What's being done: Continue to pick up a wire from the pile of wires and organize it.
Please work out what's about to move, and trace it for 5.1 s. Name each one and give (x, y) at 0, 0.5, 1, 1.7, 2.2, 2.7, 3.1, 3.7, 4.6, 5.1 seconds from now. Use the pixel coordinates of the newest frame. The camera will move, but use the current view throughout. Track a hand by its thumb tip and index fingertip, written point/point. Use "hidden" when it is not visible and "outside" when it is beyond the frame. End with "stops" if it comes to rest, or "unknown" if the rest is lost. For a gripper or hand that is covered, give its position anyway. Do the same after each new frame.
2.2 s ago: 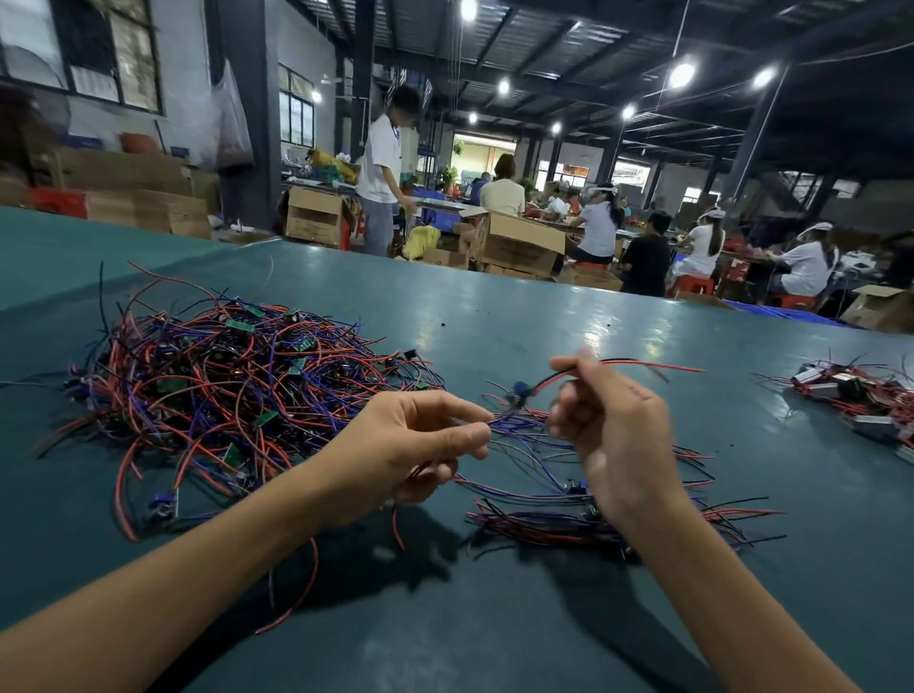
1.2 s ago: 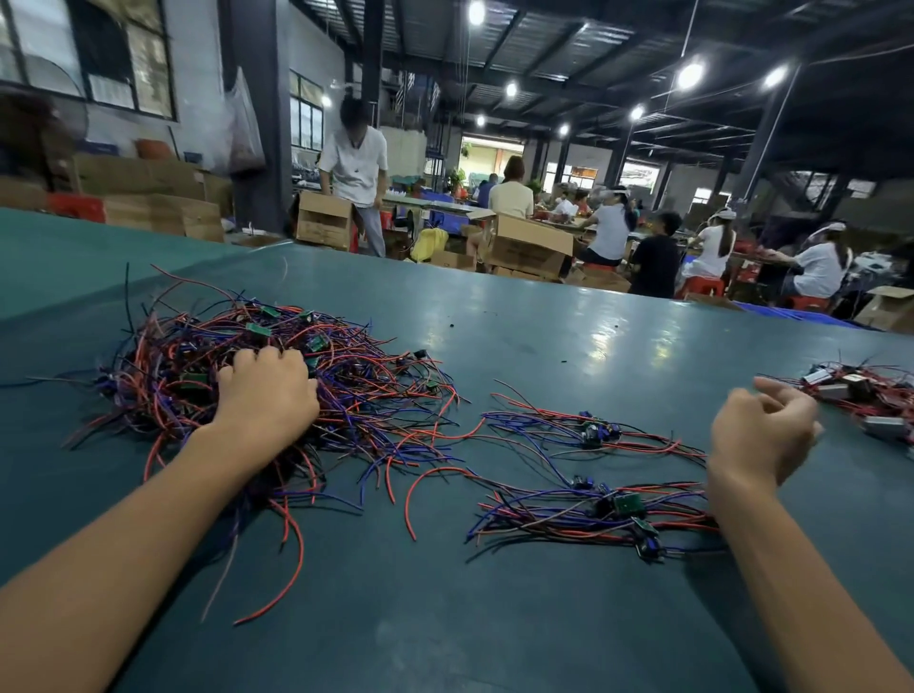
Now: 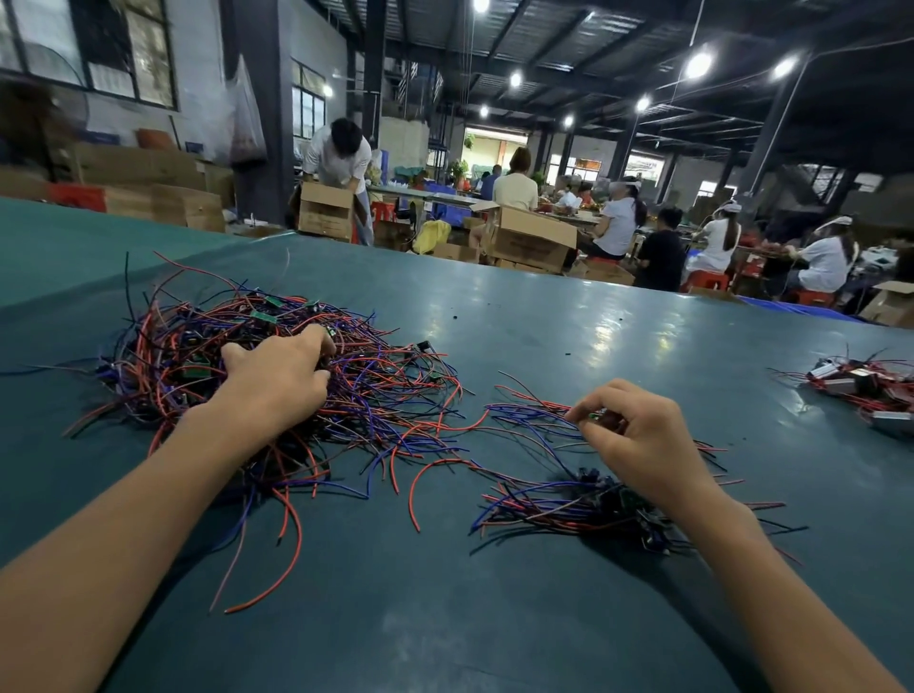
small circuit board with red, black and blue wires: (327, 340) (365, 319) (475, 398) (501, 453) (502, 468) (483, 391) (446, 363) (431, 359) (504, 428) (504, 405)
left hand: (322, 358)/(326, 346) (371, 330)/(375, 312) (469, 391)/(493, 385) (496, 452)/(518, 453) (501, 462)/(530, 466) (474, 390)/(497, 378) (438, 363)/(458, 350) (426, 360)/(439, 342) (509, 427)/(506, 382) (492, 407)/(486, 350)
right hand: (586, 425)/(572, 425) (574, 425)/(561, 423) (511, 416)/(501, 393) (520, 397)/(508, 414) (585, 372)/(570, 387) (480, 402)/(454, 447) (472, 409)/(449, 439) (456, 433)/(456, 474) (506, 398)/(490, 403) (529, 385)/(509, 387)

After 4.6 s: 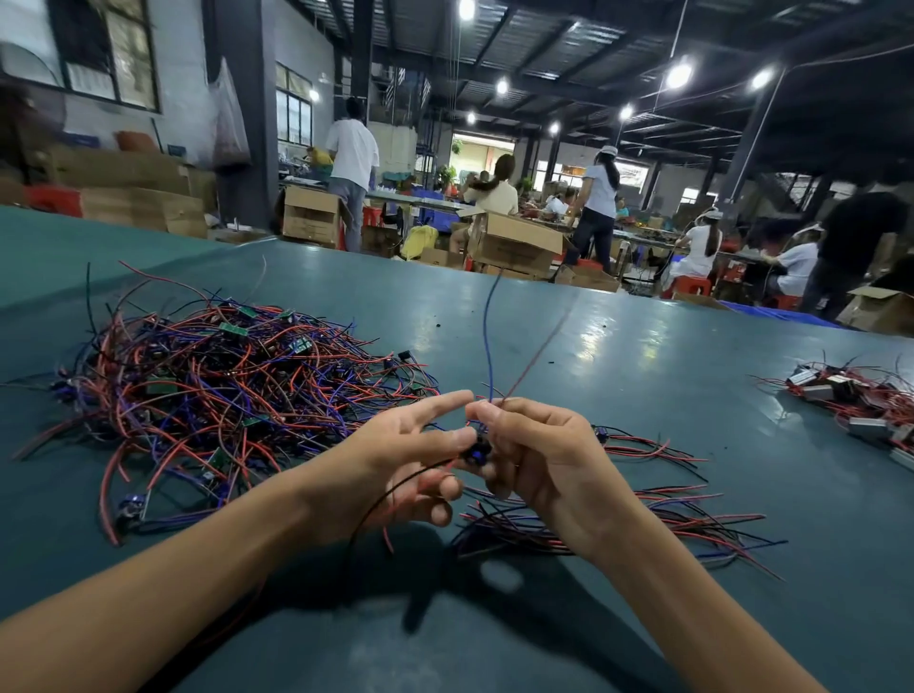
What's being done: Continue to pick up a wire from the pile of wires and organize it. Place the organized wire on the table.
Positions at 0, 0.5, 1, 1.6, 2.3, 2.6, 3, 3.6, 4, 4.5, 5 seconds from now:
small circuit board with red, black and blue wires: (478, 446) (479, 421) (628, 423) (661, 499) hidden hidden hidden hidden hidden hidden hidden
small circuit board with red, black and blue wires: hidden hidden hidden hidden hidden hidden hidden hidden (283, 326) (354, 284) (372, 352)
left hand: (482, 446)/(483, 396) (467, 424)/(461, 365) (470, 432)/(482, 448) (364, 403)/(355, 381) (326, 395)/(310, 409) (340, 398)/(325, 406) (443, 407)/(444, 396) (304, 356)/(288, 344) (304, 373)/(293, 361) (368, 300)/(355, 294) (364, 343)/(390, 338)
right hand: (479, 416)/(464, 421) (504, 401)/(485, 403) (679, 386)/(656, 406) (788, 440)/(768, 464) (737, 445)/(776, 457) (752, 420)/(792, 396) (511, 432)/(509, 398) (480, 462)/(476, 464) (482, 459)/(477, 459) (475, 400)/(469, 399) (424, 408)/(418, 394)

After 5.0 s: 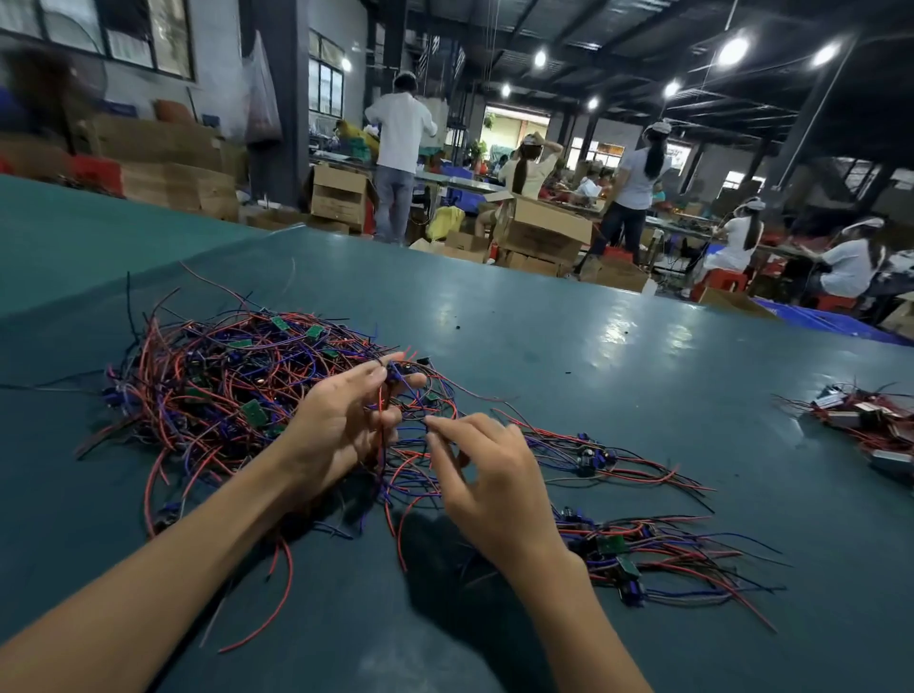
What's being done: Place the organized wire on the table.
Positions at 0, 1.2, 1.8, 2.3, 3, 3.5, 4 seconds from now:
small circuit board with red, black and blue wires: (391, 374) (438, 434) (424, 437) (426, 433) (428, 425) (439, 415) (429, 419)
left hand: (384, 368)/(408, 359) (414, 410)/(429, 396) (421, 422)/(448, 414) (419, 434)/(436, 416) (406, 398)/(424, 403) (418, 399)/(416, 427) (419, 406)/(437, 406)
right hand: (437, 437)/(432, 422) (436, 413)/(450, 399) (422, 419)/(408, 429) (425, 418)/(416, 429) (431, 417)/(403, 422) (441, 415)/(426, 399) (421, 423)/(419, 417)

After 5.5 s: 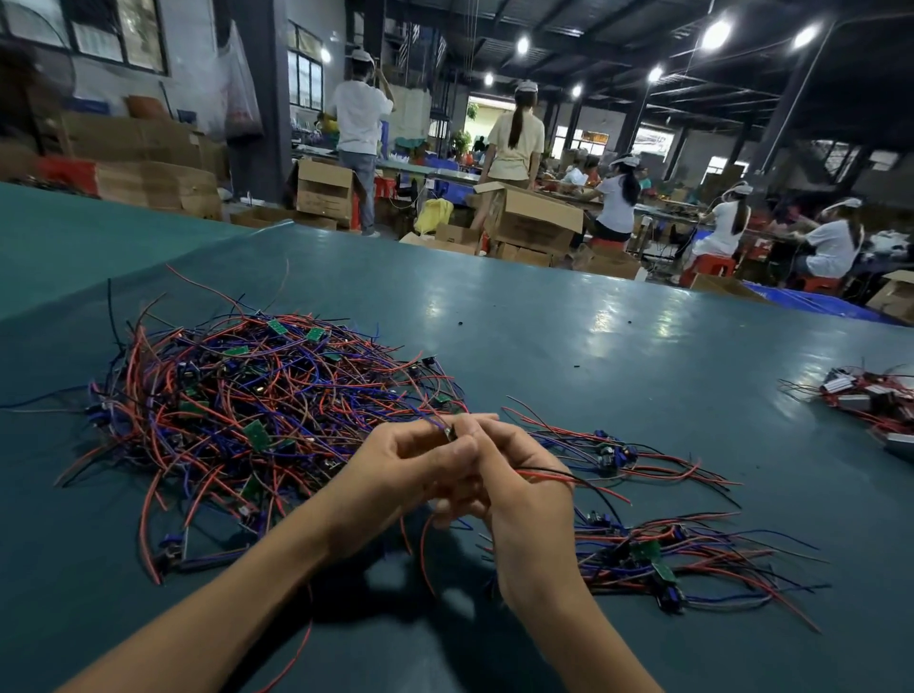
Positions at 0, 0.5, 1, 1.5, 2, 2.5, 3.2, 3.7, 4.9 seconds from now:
small circuit board with red, black and blue wires: (451, 433) (449, 411) (434, 395) (445, 399) (454, 377) (651, 535) hidden hidden hidden
left hand: (475, 438)/(497, 424) (443, 422)/(448, 399) (424, 406)/(433, 392) (445, 415)/(441, 390) (384, 370)/(403, 374) (559, 531)/(552, 534) (433, 389)/(430, 397) (451, 415)/(434, 399) (448, 375)/(466, 403)
right hand: (459, 430)/(443, 429) (498, 410)/(485, 424) (541, 405)/(524, 416) (571, 405)/(556, 396) (584, 378)/(567, 381) (773, 523)/(763, 528) (451, 463)/(460, 459) (442, 462)/(436, 430) (462, 401)/(450, 420)

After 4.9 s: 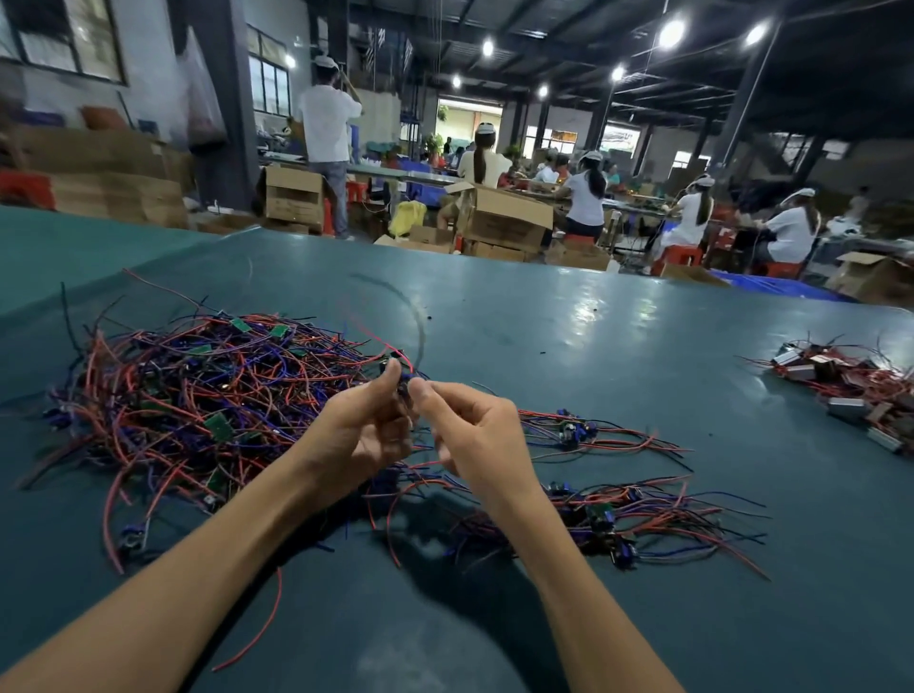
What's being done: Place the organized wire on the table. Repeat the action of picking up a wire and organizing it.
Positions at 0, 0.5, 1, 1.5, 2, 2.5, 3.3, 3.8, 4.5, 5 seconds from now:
small circuit board with red, black and blue wires: (404, 383) (575, 386) (572, 430) (566, 427) (559, 423) stops
small circuit board with red, black and blue wires: hidden hidden hidden (358, 431) (381, 403) (402, 476) (416, 403) (417, 405) (387, 396) (400, 408)
left hand: (404, 358)/(426, 387) (370, 341)/(396, 374) (366, 413)/(350, 398) (384, 426)/(375, 424) (357, 339)/(381, 341) (395, 384)/(411, 379) (426, 416)/(415, 394) (426, 417)/(422, 399) (398, 405)/(393, 395) (404, 403)/(405, 414)
right hand: (414, 380)/(405, 400) (574, 383)/(579, 388) (578, 418)/(588, 407) (564, 397)/(590, 375) (418, 415)/(402, 402) (429, 415)/(429, 403) (430, 390)/(441, 390) (457, 389)/(440, 405) (501, 357)/(476, 367) (536, 347)/(500, 345)

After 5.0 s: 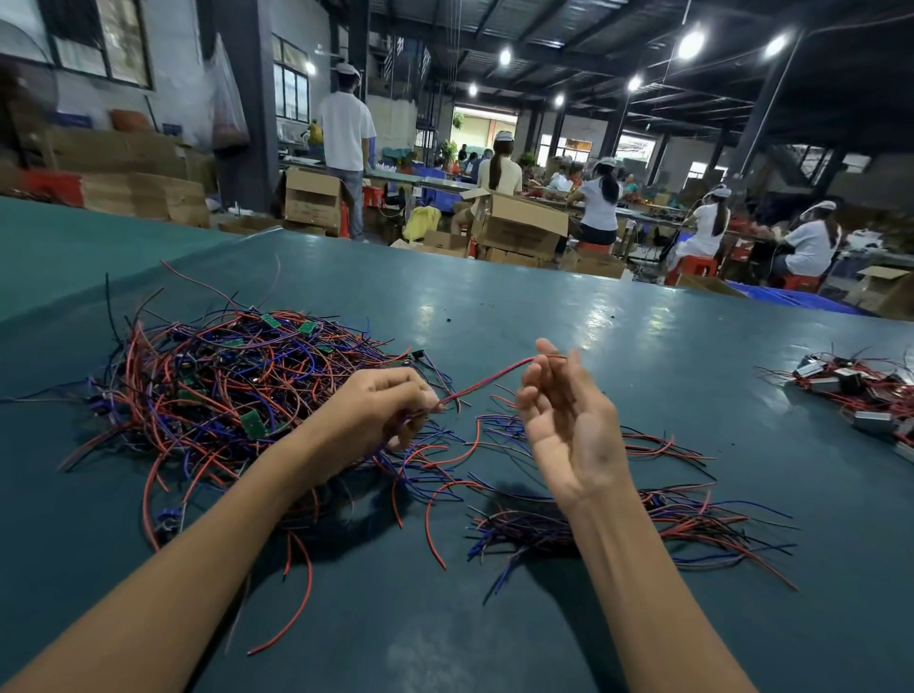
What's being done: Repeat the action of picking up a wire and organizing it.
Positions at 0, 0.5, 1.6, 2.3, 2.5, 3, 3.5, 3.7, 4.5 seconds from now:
small circuit board with red, black and blue wires: (430, 404) (414, 358) (399, 368) (414, 387) (412, 379) (420, 367) (467, 376) (527, 382) (620, 489)
left hand: (434, 400)/(434, 411) (410, 356)/(437, 333) (397, 350)/(382, 334) (381, 319)/(407, 351) (383, 318)/(387, 343) (348, 312)/(366, 313) (382, 337)/(392, 343) (414, 375)/(422, 370) (498, 491)/(497, 490)
right hand: (565, 348)/(528, 345) (467, 378)/(443, 403) (435, 391)/(432, 470) (437, 401)/(422, 422) (432, 405)/(417, 423) (459, 386)/(459, 387) (500, 377)/(497, 390) (560, 375)/(558, 380) (687, 460)/(666, 439)

